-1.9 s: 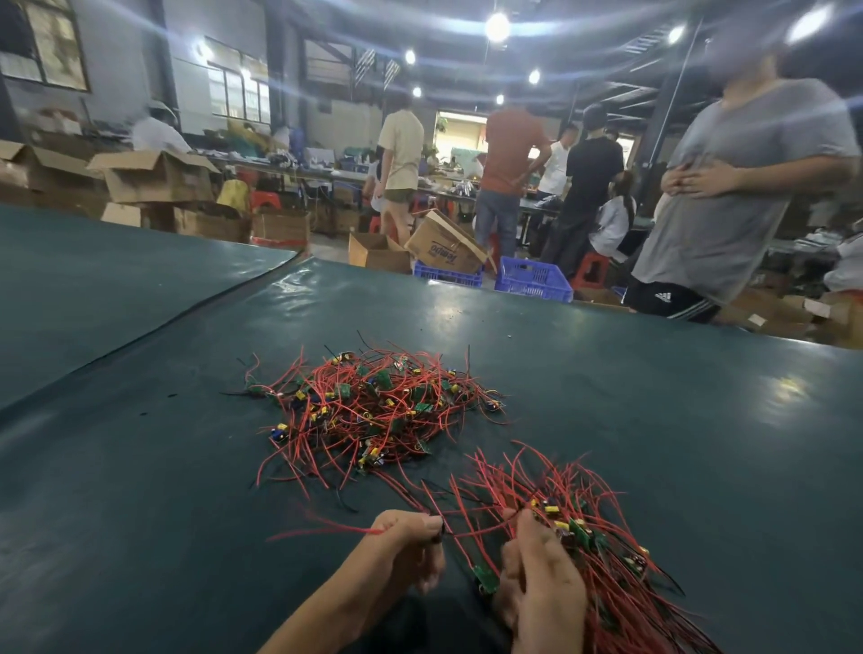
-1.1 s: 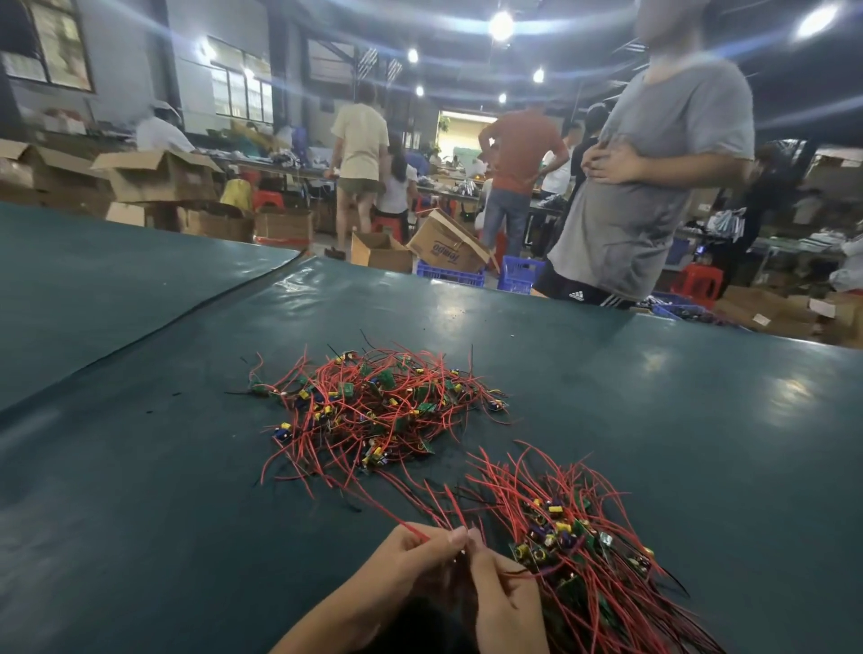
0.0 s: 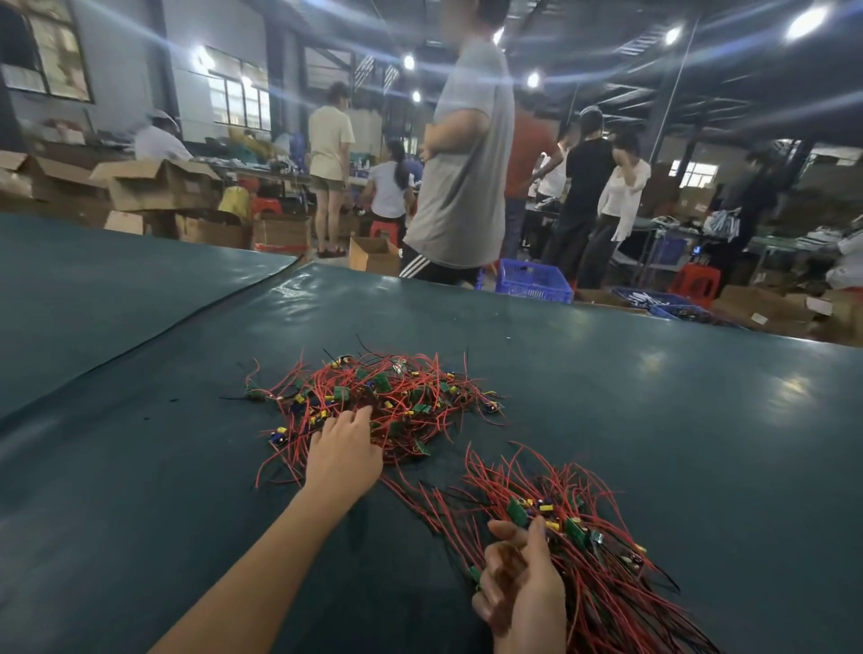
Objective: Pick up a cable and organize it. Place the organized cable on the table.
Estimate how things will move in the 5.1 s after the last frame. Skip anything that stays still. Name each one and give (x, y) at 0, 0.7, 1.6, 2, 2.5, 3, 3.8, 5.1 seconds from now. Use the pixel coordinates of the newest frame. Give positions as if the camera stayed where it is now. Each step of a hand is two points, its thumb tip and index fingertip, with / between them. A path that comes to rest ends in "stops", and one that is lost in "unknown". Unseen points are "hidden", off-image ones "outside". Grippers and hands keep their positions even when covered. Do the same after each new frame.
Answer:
red-wired cable with small circuit board: (361, 407) (415, 490) (452, 538) (437, 513) (426, 498) (432, 523) (388, 480) (437, 538)
left hand: (369, 440)/(366, 402) (423, 490)/(422, 470) (447, 510)/(445, 562) (421, 498)/(439, 516) (413, 490)/(431, 503) (434, 509)/(432, 515) (382, 471)/(421, 476) (446, 510)/(449, 568)
right hand: (535, 516)/(483, 529) (501, 512)/(457, 537) (471, 524)/(446, 531) (476, 524)/(458, 528) (537, 517)/(520, 506) (478, 514)/(456, 520) (440, 548)/(446, 515) (451, 523)/(431, 527)

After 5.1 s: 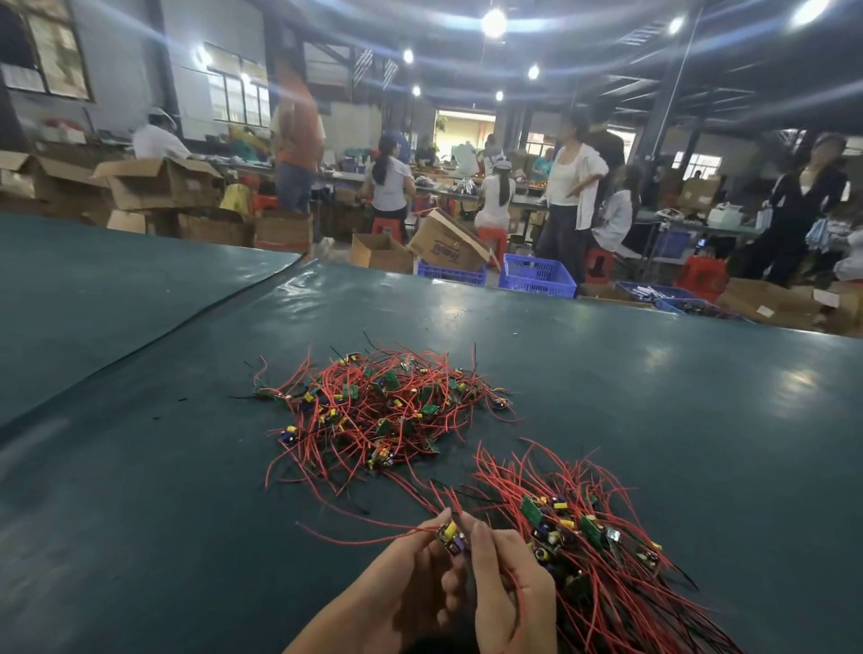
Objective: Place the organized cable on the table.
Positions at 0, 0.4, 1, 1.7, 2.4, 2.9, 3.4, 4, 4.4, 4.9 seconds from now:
red-wired cable with small circuit board: (452, 537) (472, 520) (470, 533) (467, 536) (447, 532) (477, 549) (534, 516) stops
left hand: (461, 509)/(467, 568) (499, 565)/(486, 554) (482, 528)/(476, 568) (484, 525)/(471, 565) (453, 526)/(443, 550) (486, 533)/(480, 590) (404, 446)/(402, 445) (400, 450)/(385, 419) (400, 452)/(389, 439) (380, 444)/(387, 425)
right hand: (467, 522)/(446, 526) (482, 525)/(468, 530) (481, 524)/(462, 547) (496, 518)/(487, 525) (552, 506)/(525, 510) (491, 516)/(458, 561) (560, 516)/(498, 541) (552, 511)/(485, 535) stops

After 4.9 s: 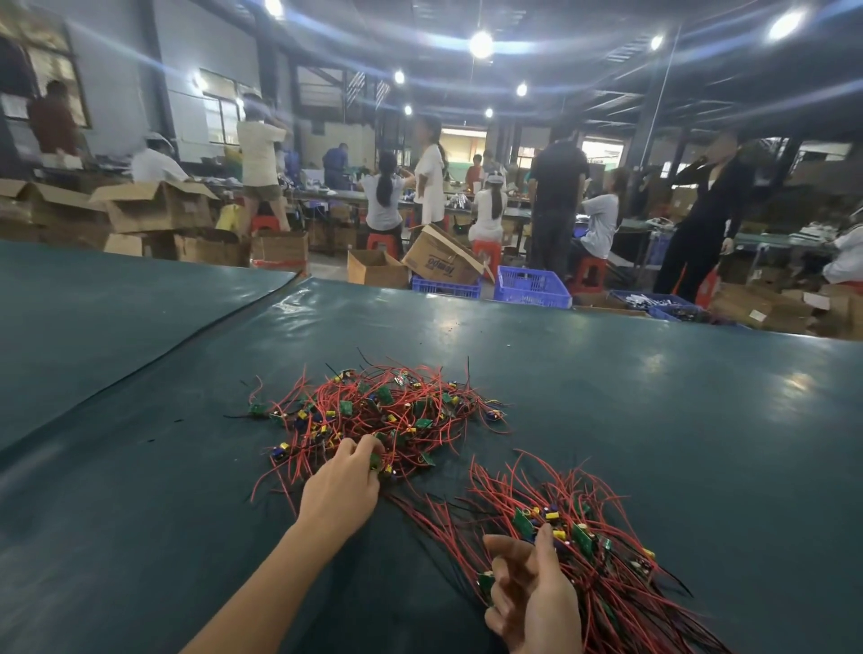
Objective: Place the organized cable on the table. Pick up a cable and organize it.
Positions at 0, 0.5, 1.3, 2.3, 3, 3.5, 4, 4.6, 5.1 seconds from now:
red-wired cable with small circuit board: (376, 458) (419, 466) (406, 499) (460, 549) (464, 573) (453, 559) (423, 524) (424, 510) (447, 536)
left hand: (373, 459)/(379, 441) (423, 472)/(420, 455) (412, 513)/(412, 493) (452, 558)/(436, 551) (470, 544)/(463, 571) (464, 539)/(465, 566) (424, 507)/(424, 550) (420, 499)/(435, 531) (445, 518)/(447, 553)
right hand: (539, 520)/(478, 548) (534, 518)/(477, 552) (433, 550)/(432, 536) (471, 536)/(462, 543) (474, 529)/(476, 567) (453, 540)/(451, 556) (504, 517)/(492, 518) (463, 535)/(506, 516) (443, 530)/(436, 529)

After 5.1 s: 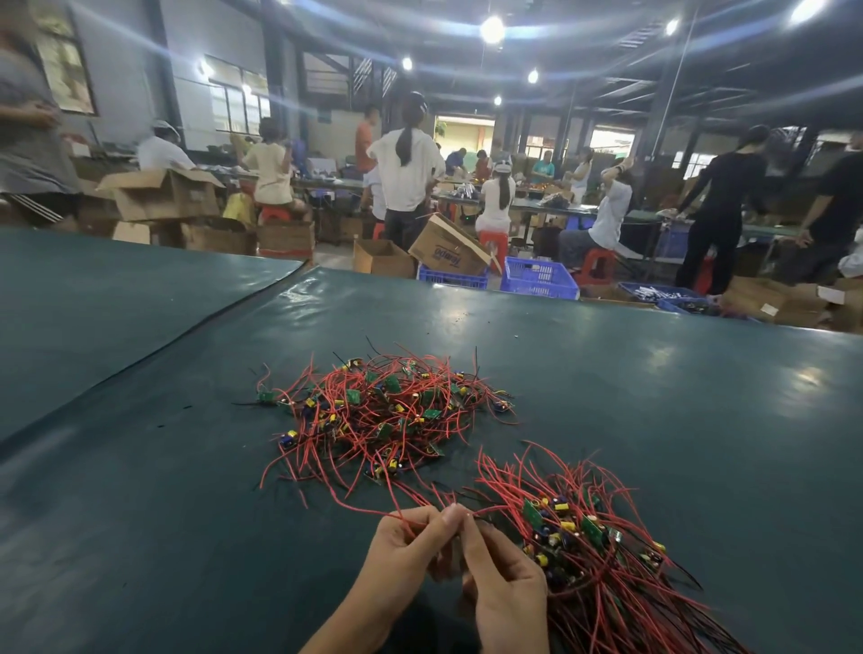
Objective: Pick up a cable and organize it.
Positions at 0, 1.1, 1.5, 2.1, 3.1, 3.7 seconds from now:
red-wired cable with small circuit board: (457, 525) (471, 530) (464, 549) (454, 550) (424, 502) (397, 476)
left hand: (456, 507)/(456, 542) (474, 527)/(453, 565) (482, 544)/(456, 561) (482, 529)/(448, 565) (423, 484)/(432, 521) (390, 467)/(416, 473)
right hand: (453, 519)/(446, 518) (478, 508)/(464, 515) (470, 521)/(454, 543) (540, 500)/(521, 510) (551, 504)/(542, 478) (563, 499)/(519, 494)

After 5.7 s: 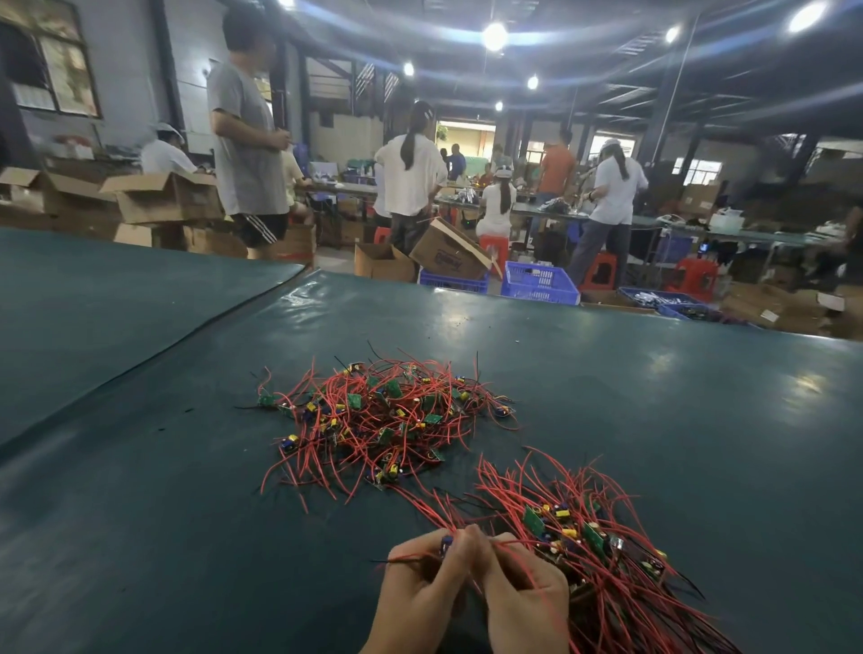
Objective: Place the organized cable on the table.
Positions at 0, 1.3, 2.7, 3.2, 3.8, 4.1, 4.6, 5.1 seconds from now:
red-wired cable with small circuit board: (450, 545) (445, 539) (417, 511) (437, 539) (516, 518) (544, 530) stops
left hand: (487, 537)/(485, 575) (468, 525)/(449, 568) (404, 479)/(441, 511) (439, 493)/(459, 531) (426, 492)/(459, 513) (408, 492)/(418, 493) (369, 439)/(366, 417) (389, 446)/(347, 410)
right hand: (461, 537)/(454, 554) (467, 531)/(459, 536) (619, 519)/(527, 518) (449, 545)/(437, 570) (494, 533)/(501, 500) (530, 568)/(538, 519) (456, 542)/(457, 523) (429, 596)/(434, 552)

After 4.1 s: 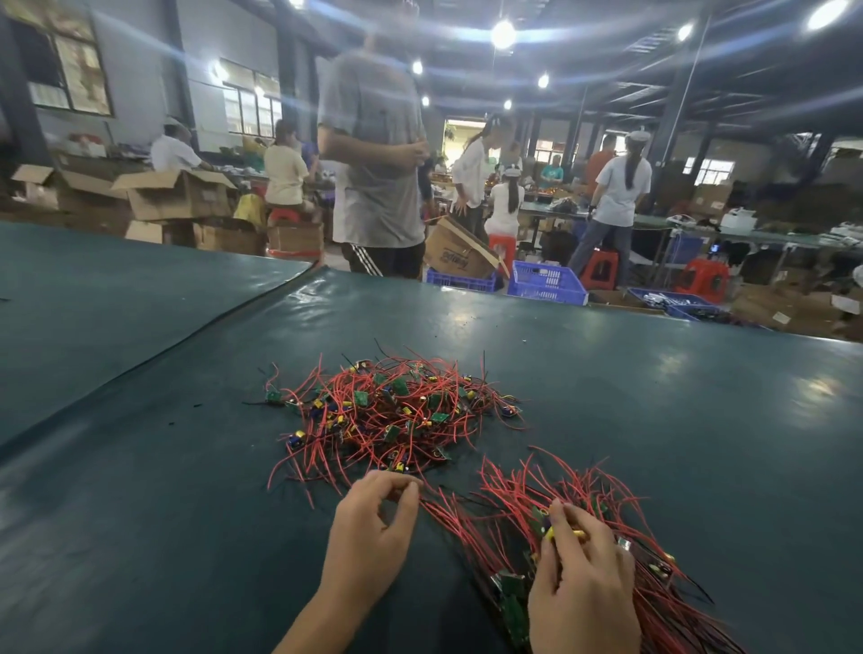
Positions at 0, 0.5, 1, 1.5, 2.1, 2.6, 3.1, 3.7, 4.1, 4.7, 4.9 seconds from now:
red-wired cable with small circuit board: hidden hidden hidden (353, 458) (413, 486) (452, 514) (443, 510) (477, 541) (528, 525) (553, 521) (550, 524)
red-wired cable with small circuit board: hidden hidden hidden hidden (401, 500) (439, 538) (437, 561) (446, 553) (434, 578) (490, 575) (492, 579)
left hand: (415, 489)/(425, 490) (376, 436)/(373, 414) (396, 444)/(354, 406) (377, 457)/(360, 457) (434, 489)/(420, 473) (448, 519)/(448, 505) (437, 516)/(435, 489) (468, 527)/(467, 505) (409, 491)/(416, 490) (486, 558)/(503, 550) (489, 564)/(501, 554)
right hand: (537, 568)/(545, 518) (462, 540)/(464, 521) (435, 594)/(440, 549) (445, 586)/(450, 548) (438, 574)/(442, 540) (437, 564)/(446, 518) (431, 568)/(445, 506) (450, 570)/(465, 507) (507, 530)/(510, 504) (550, 530)/(558, 504) (557, 528)/(565, 510)

